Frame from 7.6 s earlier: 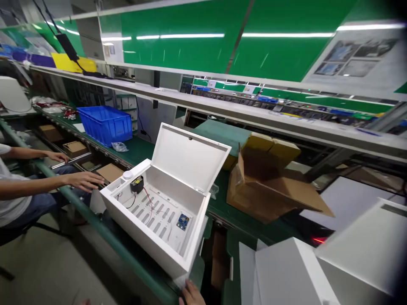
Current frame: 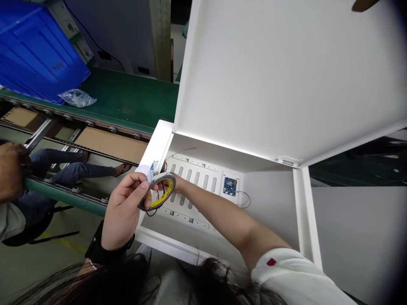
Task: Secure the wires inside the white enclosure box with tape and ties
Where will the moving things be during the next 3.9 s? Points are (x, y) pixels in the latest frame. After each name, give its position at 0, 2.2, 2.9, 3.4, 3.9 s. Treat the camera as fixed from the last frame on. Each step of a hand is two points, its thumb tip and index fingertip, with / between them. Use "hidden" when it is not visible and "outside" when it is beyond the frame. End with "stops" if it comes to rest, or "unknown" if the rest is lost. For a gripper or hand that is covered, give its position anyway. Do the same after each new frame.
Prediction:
tape roll with yellow core: (159, 191) (159, 192) (180, 211) (182, 213) (162, 214)
left hand: (149, 180)/(146, 182) (151, 181)/(147, 182) (191, 203)/(193, 208) (189, 208)/(192, 215) (157, 190)/(156, 200)

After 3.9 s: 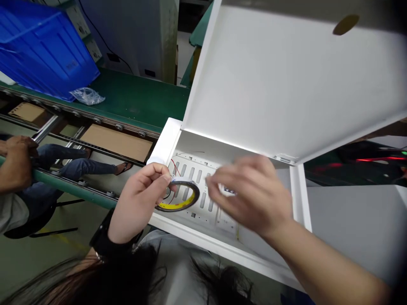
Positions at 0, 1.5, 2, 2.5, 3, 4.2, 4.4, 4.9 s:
tape roll with yellow core: (177, 195) (158, 191) (159, 191) (159, 191) (158, 192) (203, 202) (201, 199) (193, 201)
red and black wire: (175, 168) (176, 175) (176, 176) (176, 173) (176, 174) (179, 170) stops
small piece of tape: (209, 177) (177, 177) (177, 177) (177, 176) (178, 178) hidden hidden hidden
left hand: (173, 174)/(171, 183) (145, 189)/(142, 188) (146, 188)/(142, 189) (147, 188)/(143, 189) (143, 187)/(143, 186) (207, 203)/(207, 199) (206, 199)/(204, 198) (199, 200)/(201, 205)
right hand: (207, 168)/(207, 168) (181, 179)/(177, 177) (180, 178)/(177, 176) (180, 175)/(182, 173) (177, 182)/(180, 176) (214, 198)/(217, 186) (220, 200)/(219, 191) (213, 200)/(207, 203)

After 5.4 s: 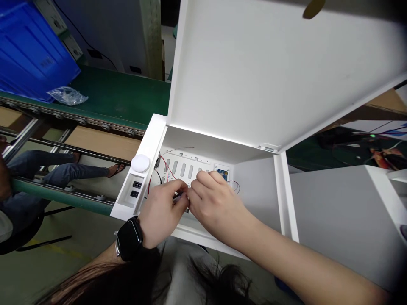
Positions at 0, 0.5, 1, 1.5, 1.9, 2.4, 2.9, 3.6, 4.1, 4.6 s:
tape roll with yellow core: (179, 197) (165, 186) (161, 183) (161, 183) (161, 182) (161, 182) (161, 184) (190, 203) (201, 204) (197, 204)
small piece of tape: hidden (195, 173) (185, 180) (184, 181) (184, 180) (188, 179) (187, 182) hidden hidden hidden
left hand: (184, 192)/(186, 198) (160, 184)/(160, 183) (153, 186)/(152, 184) (155, 186)/(154, 184) (154, 187)/(154, 185) (155, 187)/(155, 185) (155, 185)/(154, 184) (192, 204)/(201, 196) (204, 202)/(202, 204) (204, 200)/(207, 203)
right hand: (189, 195)/(195, 205) (194, 174)/(195, 167) (186, 180)/(188, 178) (186, 181)/(186, 180) (187, 181)/(185, 181) (187, 177)/(191, 175) (185, 188)/(190, 176) (192, 200)/(198, 201) (220, 203)/(220, 205) (216, 206)/(208, 205)

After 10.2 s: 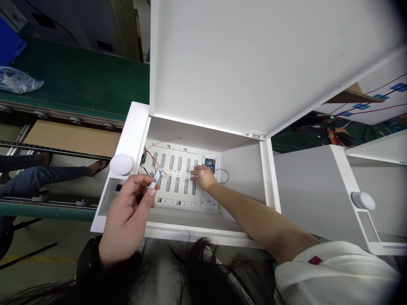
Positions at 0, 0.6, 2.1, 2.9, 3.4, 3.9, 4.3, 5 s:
right hand: (192, 178)/(190, 175) (193, 174)/(191, 172) (193, 172)/(191, 175) (193, 172)/(192, 174) (196, 173)/(195, 172) (179, 168)/(177, 167) (175, 171)/(174, 170) (176, 172)/(175, 172)

